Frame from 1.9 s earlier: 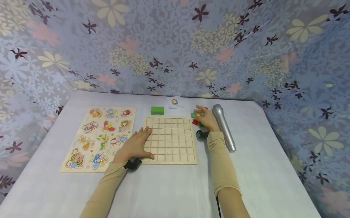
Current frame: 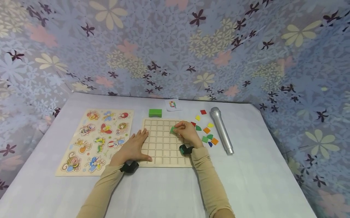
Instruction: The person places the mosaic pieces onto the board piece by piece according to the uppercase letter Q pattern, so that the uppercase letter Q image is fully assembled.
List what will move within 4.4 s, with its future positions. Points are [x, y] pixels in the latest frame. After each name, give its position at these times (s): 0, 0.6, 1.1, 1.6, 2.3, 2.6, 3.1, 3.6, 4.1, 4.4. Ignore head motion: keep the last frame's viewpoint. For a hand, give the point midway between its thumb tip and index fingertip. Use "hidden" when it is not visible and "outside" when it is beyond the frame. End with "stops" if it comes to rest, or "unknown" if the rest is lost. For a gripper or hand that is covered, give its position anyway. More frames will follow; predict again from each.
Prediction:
green square tile: [205, 139] [205, 139] [205, 139] [205, 139] [206, 139] [203, 134] [182, 136] [174, 140] stops
right hand: [178, 129] [176, 132] [189, 123] [211, 130] [207, 137] [203, 134] [189, 132] [180, 137] [177, 137] [185, 129]

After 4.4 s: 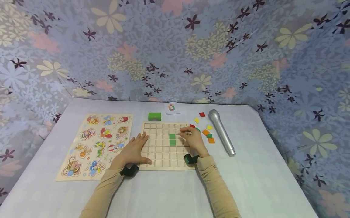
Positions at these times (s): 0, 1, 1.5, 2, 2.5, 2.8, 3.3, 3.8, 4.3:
green quarter-circle tile: [198, 130] [199, 131] [198, 132] [194, 136] [182, 139] [175, 145] [172, 149] stops
right hand: [184, 132] [201, 130] [200, 131] [199, 131] [188, 135] [181, 141] [178, 145] [180, 141] [207, 129]

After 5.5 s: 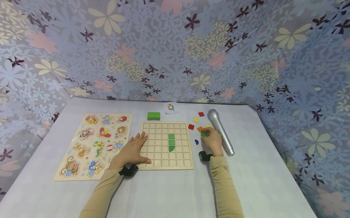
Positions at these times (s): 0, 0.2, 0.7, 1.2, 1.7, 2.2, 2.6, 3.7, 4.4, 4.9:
green quarter-circle tile: [203, 134] [202, 135] [186, 131] [162, 144] [158, 148] stops
orange square tile: [209, 140] [209, 140] [209, 140] [209, 140] [209, 140] [209, 140] [209, 140] [202, 137] [197, 136] [172, 131]
right hand: [206, 134] [206, 134] [192, 132] [169, 142] [165, 146] [165, 147] [172, 138] [206, 133] [202, 135] [179, 129]

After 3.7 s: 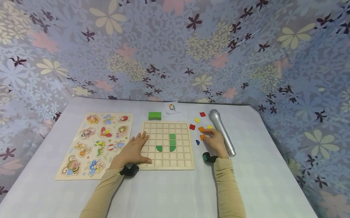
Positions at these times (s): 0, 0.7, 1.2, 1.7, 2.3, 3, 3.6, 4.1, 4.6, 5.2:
orange square tile: [203, 137] [198, 136] [174, 131] [161, 138] [159, 142] stops
orange square tile: [201, 129] [201, 129] [201, 129] [201, 129] [201, 129] [201, 129] [201, 129] [199, 127] [172, 128] [162, 133]
right hand: [208, 133] [203, 135] [180, 129] [167, 135] [163, 139] [208, 124] [207, 127] [202, 127] [178, 128] [168, 132]

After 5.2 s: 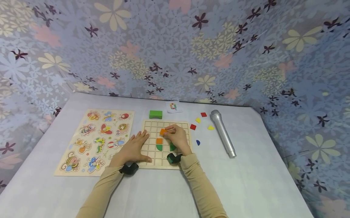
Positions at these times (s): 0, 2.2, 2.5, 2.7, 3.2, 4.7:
red square tile: [193, 127] [193, 127] [194, 128] [194, 127] [188, 125] [166, 148]
right hand: [169, 131] [200, 125] [199, 126] [198, 126] [192, 125] [170, 145]

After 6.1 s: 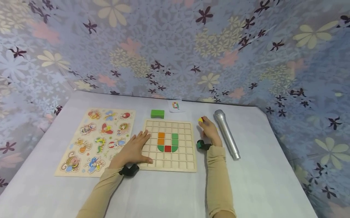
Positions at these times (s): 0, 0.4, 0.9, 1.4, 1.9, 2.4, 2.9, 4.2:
red square tile: [203, 119] [197, 127] [198, 126] [198, 125] [177, 127] [170, 128] stops
right hand: [206, 118] [204, 124] [203, 125] [203, 124] [182, 125] [175, 127] [174, 127] [201, 120]

